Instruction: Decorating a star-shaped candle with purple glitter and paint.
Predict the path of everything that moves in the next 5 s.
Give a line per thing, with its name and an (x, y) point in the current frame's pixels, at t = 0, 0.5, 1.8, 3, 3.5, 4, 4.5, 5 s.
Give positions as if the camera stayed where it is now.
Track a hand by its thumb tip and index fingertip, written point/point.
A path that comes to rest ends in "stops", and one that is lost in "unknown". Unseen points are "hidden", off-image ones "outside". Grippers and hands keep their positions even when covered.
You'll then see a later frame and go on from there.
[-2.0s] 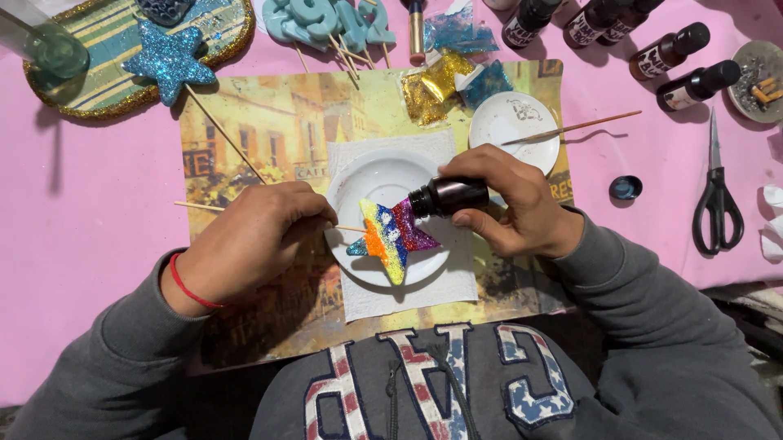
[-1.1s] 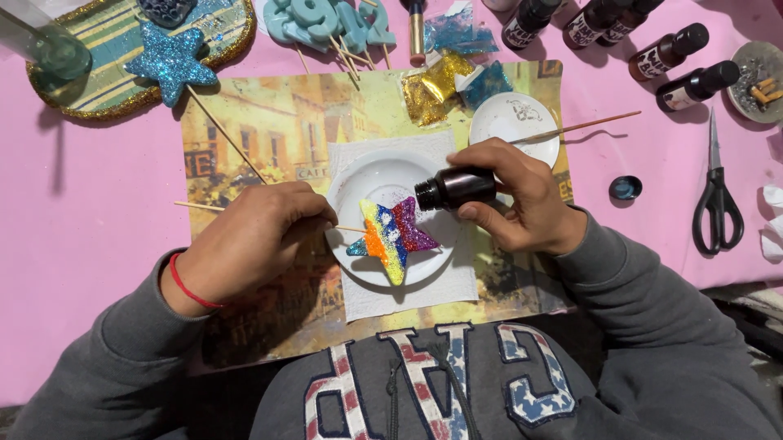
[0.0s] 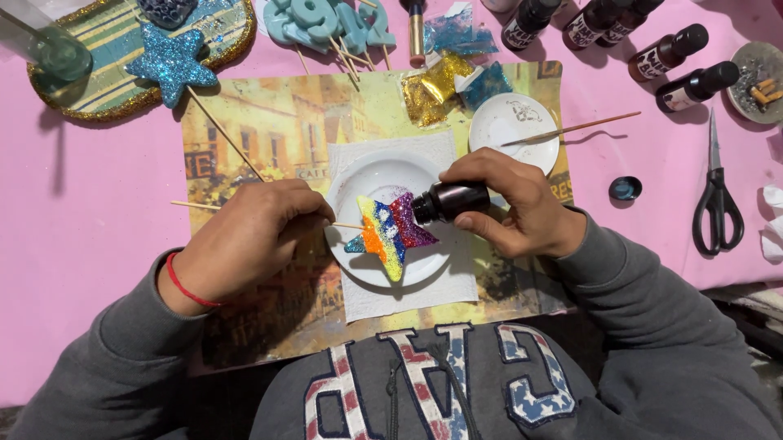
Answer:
rainbow glitter star candle on a stick: (387, 235) (380, 235) (395, 230) (387, 216) stops
open dark bottle of purple glitter: (451, 200) (459, 194) (478, 180) (488, 185) (474, 194) stops
left hand: (310, 236)/(323, 220) (298, 232)/(311, 218) (356, 200)/(345, 187) (295, 241)/(300, 231) (321, 243)/(319, 246) stops
right hand: (460, 217)/(447, 179) (467, 211)/(459, 169) (482, 202)/(478, 152) (503, 207)/(490, 157) (480, 217)/(479, 165) (473, 217)/(474, 167) (468, 215)/(463, 167) (475, 213)/(469, 165)

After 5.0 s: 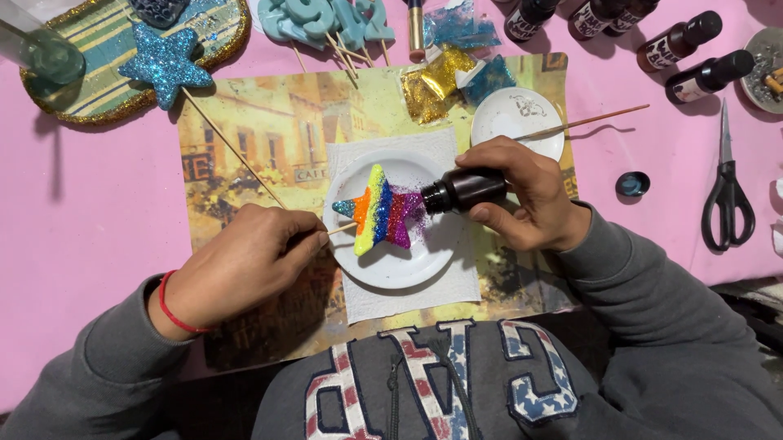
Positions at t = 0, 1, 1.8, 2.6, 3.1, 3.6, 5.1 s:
open dark bottle of purple glitter: (465, 189) (456, 210) (473, 194) (473, 191) (485, 182) (489, 179) (483, 187)
left hand: (316, 239)/(317, 246) (318, 233)/(320, 238) (310, 261)/(296, 267) (329, 246)/(313, 250) (313, 249)/(306, 252) (316, 239)/(316, 242) (317, 247)/(319, 253)
right hand: (471, 210)/(464, 162) (463, 228)/(454, 188) (483, 214)/(478, 165) (485, 212)/(480, 156) (501, 203)/(492, 148) (506, 197)/(492, 148) (494, 205)/(487, 160)

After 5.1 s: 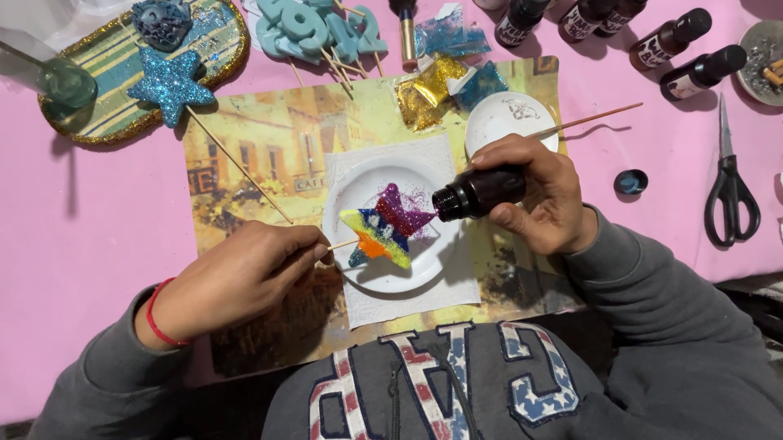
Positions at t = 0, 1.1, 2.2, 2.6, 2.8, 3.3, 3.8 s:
rainbow glitter star candle on a stick: (384, 229) (393, 249) (372, 236) (371, 237) (366, 235) (387, 218) (379, 214)
open dark bottle of purple glitter: (480, 192) (459, 192) (531, 226) (532, 230) (527, 229) (536, 228) (542, 229)
left hand: (316, 256)/(318, 262) (320, 266)/(321, 265) (299, 245)/(293, 257) (287, 230)/(306, 249) (291, 224)/(298, 241) (328, 195)/(322, 205) (332, 187)/(320, 195)
right hand: (491, 210)/(483, 165) (470, 209)/(463, 162) (547, 247)/(516, 202) (551, 248)/(521, 205) (543, 246)/(517, 204) (553, 249)/(522, 207) (561, 252)/(527, 205)

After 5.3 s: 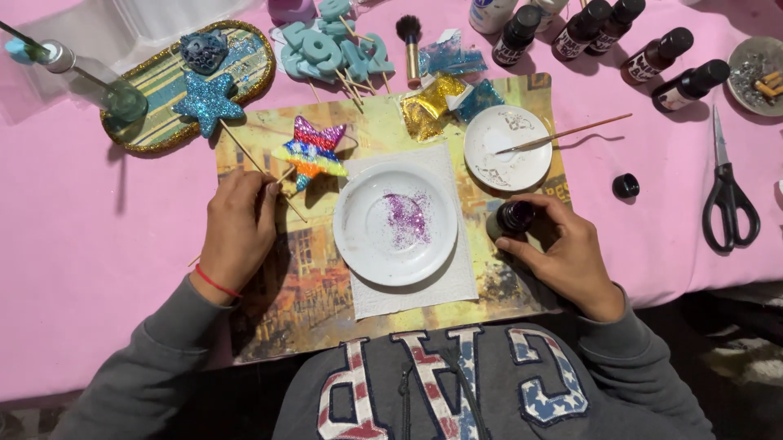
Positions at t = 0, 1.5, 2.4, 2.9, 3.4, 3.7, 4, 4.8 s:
rainbow glitter star candle on a stick: (311, 153) (300, 138) stops
open dark bottle of purple glitter: (510, 220) (486, 227) (512, 211) (501, 218) stops
plain white saucer: (395, 225) (398, 224) (396, 226) (389, 230) (386, 227) (370, 209) (344, 179) (357, 191)
makeup brush with gold handle: (411, 50) (411, 50) (411, 50) (411, 50) (405, 19) outside (446, 191) (380, 202)
left hand: (274, 187)/(276, 187) (341, 221)/(347, 213) (343, 241)/(336, 227) (337, 243)/(338, 208) (329, 242)/(333, 199) (316, 232)/(313, 182) (291, 211)/(282, 156) (309, 220)/(315, 161)
right hand: (500, 244)/(516, 200) (479, 251)/(491, 211) (521, 235)/(535, 197) (436, 75)/(444, 69) (415, 40)/(428, 49) (456, 13)/(458, 22) (477, 196)/(477, 178) (404, 215)/(403, 198)

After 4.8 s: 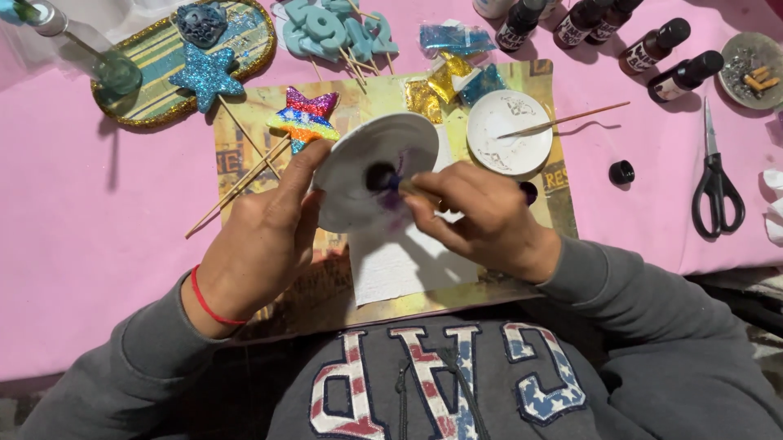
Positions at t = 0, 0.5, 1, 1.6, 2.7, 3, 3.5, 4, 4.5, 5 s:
plain white saucer: (374, 172) (379, 173) (388, 172) (378, 170) (380, 162) (382, 160) (386, 154) (390, 148) (382, 144) (375, 140)
makeup brush with gold handle: (404, 185) (397, 179) (382, 218) (428, 174) (419, 206) (422, 194) (416, 217) (426, 186) (432, 191) (424, 210)
left hand: (312, 205)/(321, 142) (318, 203)/(328, 139) (323, 199)/(338, 136) (317, 199)/(328, 130) (317, 192)/(330, 122) (316, 190)/(331, 121) (316, 183)/(332, 114) (326, 177)/(332, 105) (311, 174)/(325, 103) (305, 172)/(313, 103)
right hand: (414, 202)/(414, 184) (403, 194)/(409, 176) (387, 231)/(385, 216) (437, 193)/(438, 183) (418, 217)/(425, 211) (424, 202)/(430, 202) (415, 225)/(419, 216) (424, 192)/(431, 193) (429, 202)/(441, 197) (420, 216)/(427, 207)

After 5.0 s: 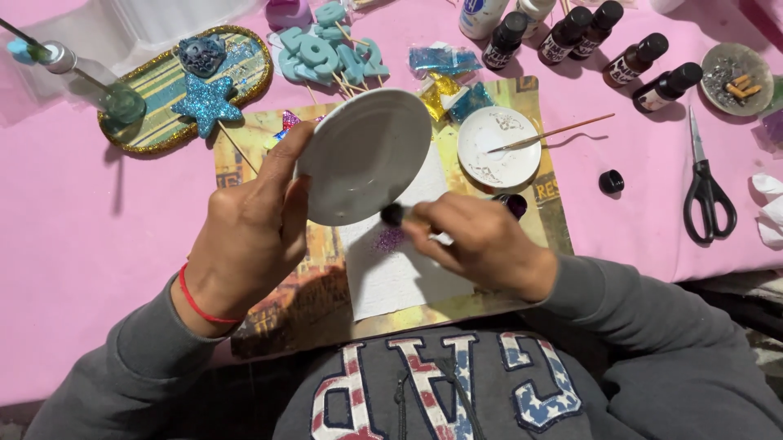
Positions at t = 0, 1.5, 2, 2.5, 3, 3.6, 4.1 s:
plain white saucer: (363, 156) (354, 154) (350, 140) (324, 144) (269, 256) (261, 264) (266, 250)
makeup brush with gold handle: (414, 221) (408, 212) (408, 209) (438, 176) (448, 15) (426, 22) (423, 30)
left hand: (298, 188)/(303, 124) (287, 182)/(295, 112) (280, 171)/(288, 94) (257, 176)/(249, 103) (207, 289)/(192, 243) (204, 289)/(200, 244) (206, 264)/(195, 243)
right hand: (411, 228)/(417, 219) (413, 214)/(419, 207) (411, 209)/(409, 198) (447, 174)/(452, 160) (461, 27)/(469, 27) (442, 20)/(439, 2) (485, 258)/(485, 243)

